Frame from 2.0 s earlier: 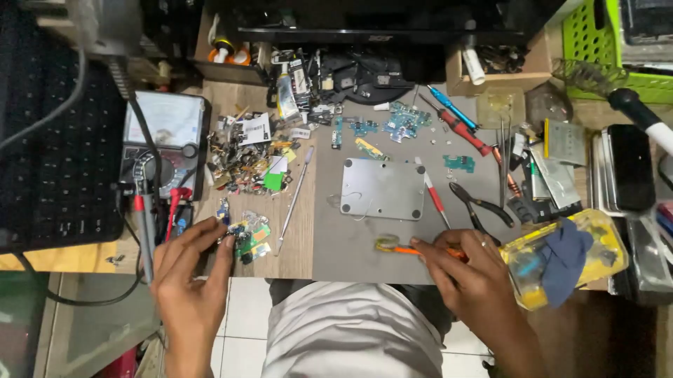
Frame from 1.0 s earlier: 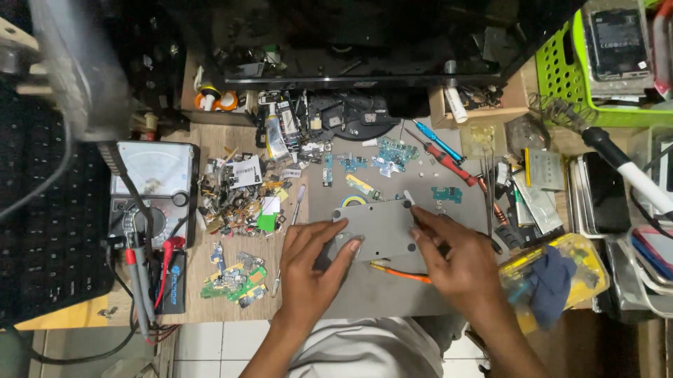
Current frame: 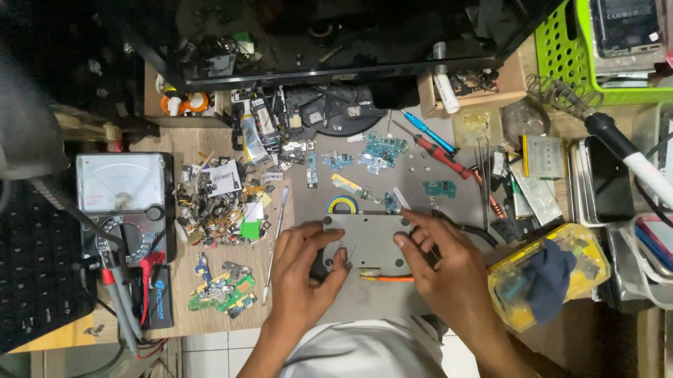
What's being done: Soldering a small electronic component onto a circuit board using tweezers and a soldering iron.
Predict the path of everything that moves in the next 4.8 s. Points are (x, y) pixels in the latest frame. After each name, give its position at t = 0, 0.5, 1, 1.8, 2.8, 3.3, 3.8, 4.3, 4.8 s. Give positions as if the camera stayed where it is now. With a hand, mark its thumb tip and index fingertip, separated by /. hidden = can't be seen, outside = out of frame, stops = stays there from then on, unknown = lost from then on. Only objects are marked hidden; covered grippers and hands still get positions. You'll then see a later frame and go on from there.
small green circuit board: (370, 196) (370, 196) (372, 190) (357, 267) (377, 281) (380, 273) (367, 253) (364, 247) (353, 247)
metal tweezers: (484, 186) (484, 186) (484, 186) (484, 186) (484, 186) (484, 186) (484, 186) (486, 177) (520, 187)
left hand: (340, 250)/(340, 233) (342, 248)/(341, 222) (337, 251)/(333, 234) (356, 273)/(350, 246) (368, 289)/(369, 270) (379, 283)/(376, 262) (363, 259)/(358, 245) (361, 254)/(356, 240) (348, 256)/(345, 244)
right hand: (402, 242)/(403, 213) (389, 196)/(382, 191) (383, 199)/(380, 196) (381, 279)/(372, 258) (392, 281)/(388, 263) (394, 265)/(385, 252) (495, 197)/(506, 190) (477, 191)/(499, 183) (512, 186)/(518, 176)

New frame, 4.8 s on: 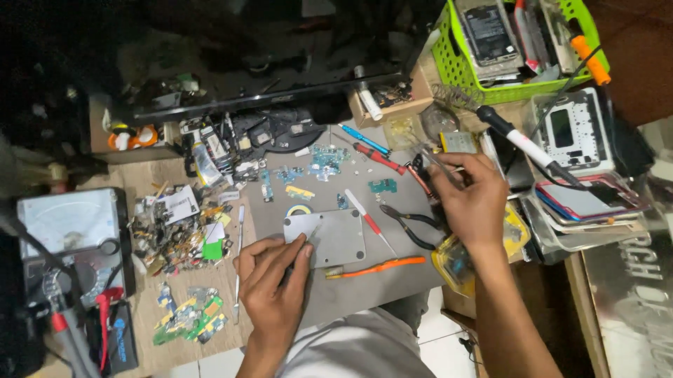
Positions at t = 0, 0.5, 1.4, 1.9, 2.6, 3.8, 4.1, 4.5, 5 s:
small green circuit board: (310, 236) (332, 256) (331, 260) (332, 261) (324, 252) stops
metal tweezers: (442, 168) (379, 224) (372, 222) (370, 223) (433, 139) (429, 151) (402, 229) (383, 256) (388, 255)
left hand: (308, 248)/(303, 237) (321, 262)/(327, 259) (320, 260)/(328, 268) (321, 260)/(327, 271) (315, 258)/(320, 263) (314, 253)/(320, 256) stops
right hand: (434, 168)/(437, 159) (350, 248)/(340, 246) (351, 247)/(341, 255) (351, 248)/(342, 257) (440, 149)/(434, 130) (433, 158)/(430, 146) (402, 244)/(395, 220) (386, 271)/(376, 248) (390, 270)/(379, 246)

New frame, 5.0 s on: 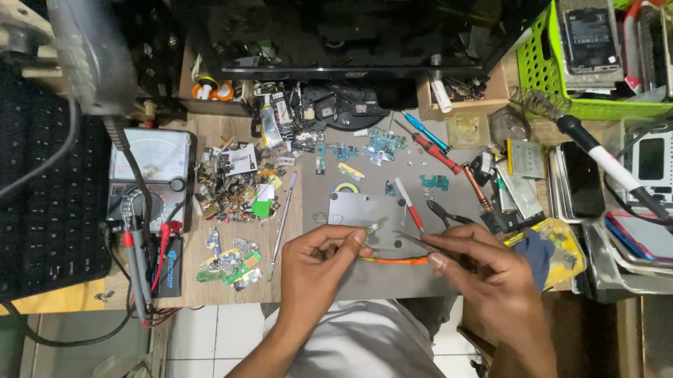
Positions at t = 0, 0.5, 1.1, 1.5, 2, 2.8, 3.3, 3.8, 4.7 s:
small green circuit board: (372, 229) (372, 232) (373, 239) (373, 238) (373, 239) (374, 239) (373, 238) (375, 239) (378, 241)
left hand: (362, 234)/(367, 235) (368, 244)/(365, 224) (373, 250)/(368, 229) stops

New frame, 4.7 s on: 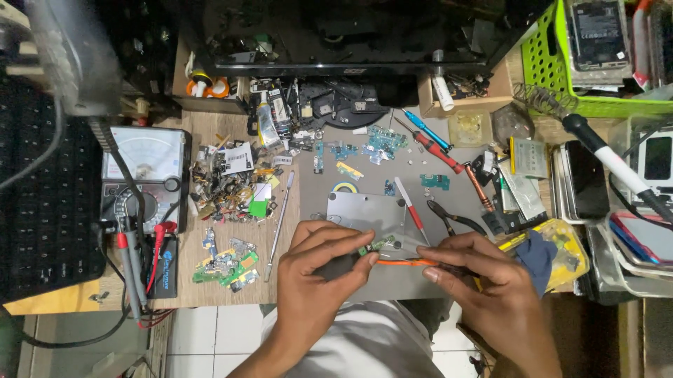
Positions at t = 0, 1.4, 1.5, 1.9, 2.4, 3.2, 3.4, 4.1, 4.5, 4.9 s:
left hand: (374, 256)/(373, 235) (375, 257)/(373, 237) (375, 257)/(373, 237) (370, 251)/(366, 232) (362, 244)/(370, 246) (363, 245)/(372, 252) stops

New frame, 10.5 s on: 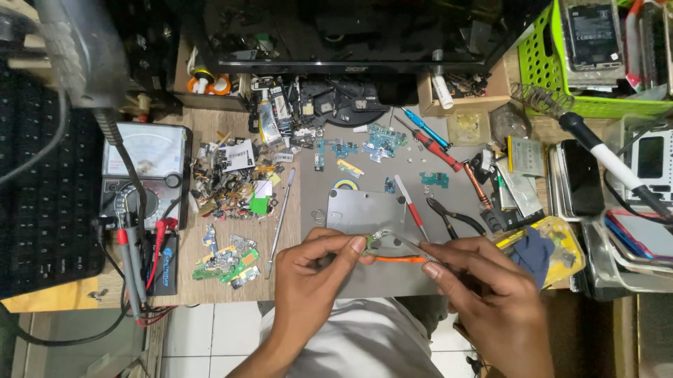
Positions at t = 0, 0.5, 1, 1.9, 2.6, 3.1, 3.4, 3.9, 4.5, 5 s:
small green circuit board: (373, 239) (375, 244) (378, 268) (381, 272) (381, 278) (367, 237) (364, 223) (362, 237) (367, 234) (366, 233)
metal tweezers: (423, 252) (430, 255) (425, 265) (424, 268) (422, 273) (458, 242) (484, 220) (398, 271) stops
left hand: (360, 242)/(370, 246) (363, 243)/(374, 243) (365, 255)/(356, 272) (370, 260)/(367, 273) (370, 267)/(360, 282) (353, 242)/(358, 242) (352, 237)/(353, 225) (359, 250)/(355, 250) stops
right hand: (430, 269)/(426, 243) (438, 269)/(432, 249) (437, 276)/(429, 259) (432, 281)/(424, 262) (432, 281)/(426, 268) (452, 254)/(454, 230) (483, 240)/(491, 221) (395, 278)/(399, 265) stops

